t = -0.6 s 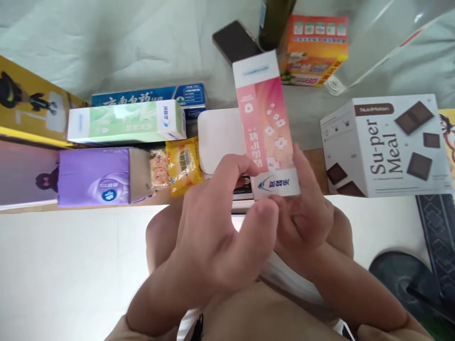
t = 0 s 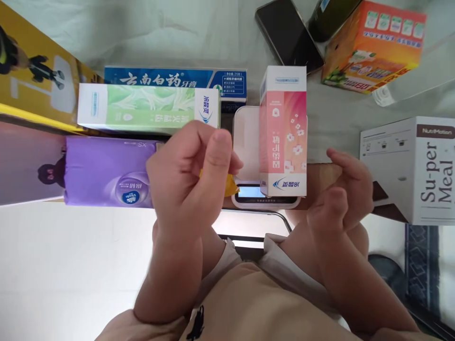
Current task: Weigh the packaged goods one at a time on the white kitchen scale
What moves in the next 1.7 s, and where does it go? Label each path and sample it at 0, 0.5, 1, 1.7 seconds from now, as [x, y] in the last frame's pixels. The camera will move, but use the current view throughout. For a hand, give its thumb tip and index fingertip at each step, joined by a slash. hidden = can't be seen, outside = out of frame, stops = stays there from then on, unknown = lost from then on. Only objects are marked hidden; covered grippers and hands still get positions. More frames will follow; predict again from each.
pink toothpaste box: [285, 131] [285, 131] [285, 131] [299, 132]
left hand: [232, 129]/[238, 164] [229, 158]/[222, 195] [285, 154]/[263, 165] [340, 181]/[302, 184]
right hand: [332, 192]/[333, 158] [331, 192]/[326, 166] [328, 184]/[317, 161] [295, 181]/[321, 155]

